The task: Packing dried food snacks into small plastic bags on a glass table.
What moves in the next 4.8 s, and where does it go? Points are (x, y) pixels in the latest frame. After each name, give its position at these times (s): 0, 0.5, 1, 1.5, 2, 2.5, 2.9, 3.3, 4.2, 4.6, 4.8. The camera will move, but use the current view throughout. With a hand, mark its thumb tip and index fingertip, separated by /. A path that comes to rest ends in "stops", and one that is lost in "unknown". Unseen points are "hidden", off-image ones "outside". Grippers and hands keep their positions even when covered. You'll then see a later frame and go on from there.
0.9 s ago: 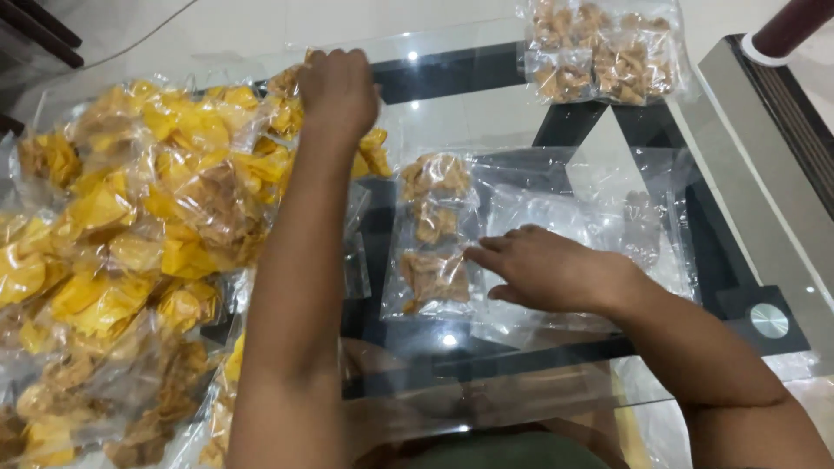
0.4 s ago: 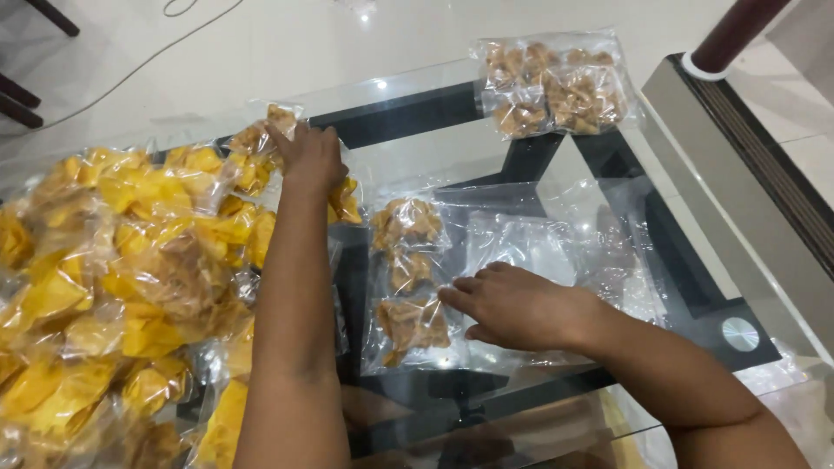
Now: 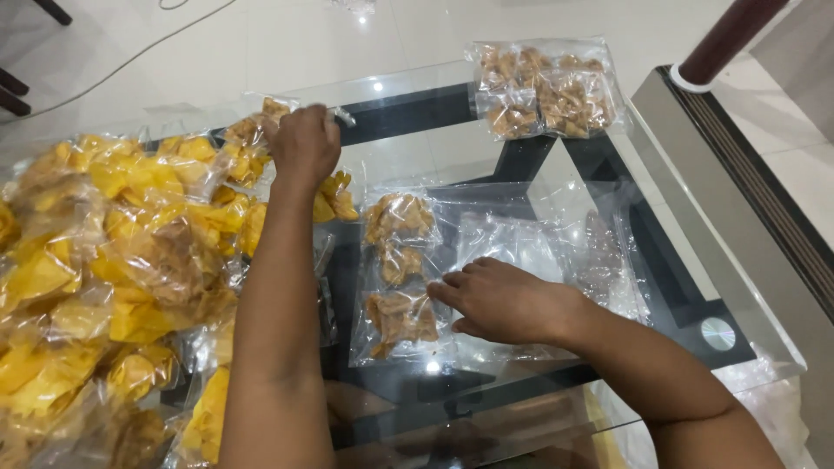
small clear bag of brown snacks: (313, 126) (400, 193) (411, 296) (410, 298) (392, 251) (393, 250) (393, 249) (392, 250) (391, 258) (390, 246) (392, 255)
left hand: (330, 122)/(325, 125) (366, 136)/(394, 159) (375, 253)/(401, 258) (383, 276)/(379, 265) (378, 263)/(373, 251) (377, 261)/(366, 249) (362, 268)/(367, 253) (380, 268)/(367, 248) (375, 263)/(369, 255) (373, 259)/(368, 255) (371, 258)/(366, 255)
right hand: (456, 327)/(438, 292) (445, 256)/(444, 183) (436, 240)/(429, 236) (432, 260)/(425, 257) (425, 243)/(422, 243) (436, 240)/(441, 227) (438, 238)/(424, 237) (432, 246)/(419, 225) (422, 247)/(416, 242) (425, 239)/(421, 234) (427, 237)/(423, 232)

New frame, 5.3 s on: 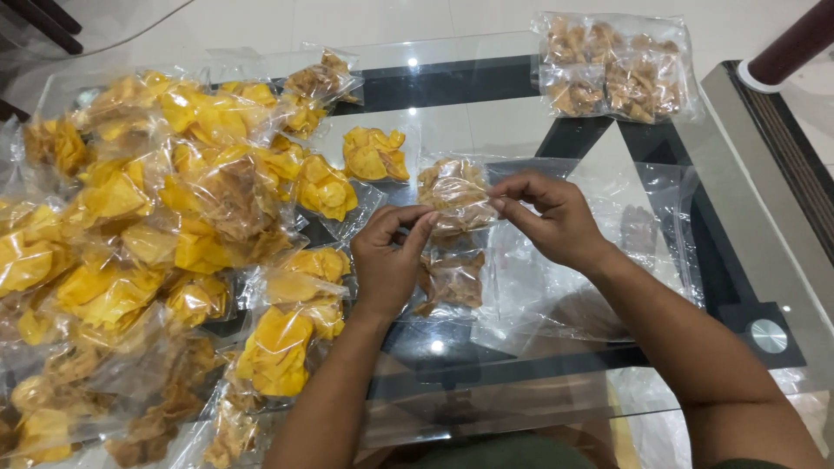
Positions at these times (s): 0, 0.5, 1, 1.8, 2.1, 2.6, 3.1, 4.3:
small clear bag of brown snacks: (457, 202) (453, 205) (455, 213) (710, 121) (755, 123) (700, 198) (675, 186) (639, 183)
left hand: (436, 215)/(431, 210) (425, 217)/(419, 213) (440, 220)/(433, 213) (505, 254)/(478, 199) (484, 244)/(450, 192) (430, 229)/(418, 217) (429, 232)/(419, 220) (587, 286)/(579, 225)
right hand: (497, 205)/(489, 193) (462, 247)/(472, 227) (474, 233)/(475, 228) (752, 130)/(752, 145) (799, 144)/(794, 152) (752, 184)/(743, 190) (715, 174)/(709, 184) (682, 183)/(680, 188)

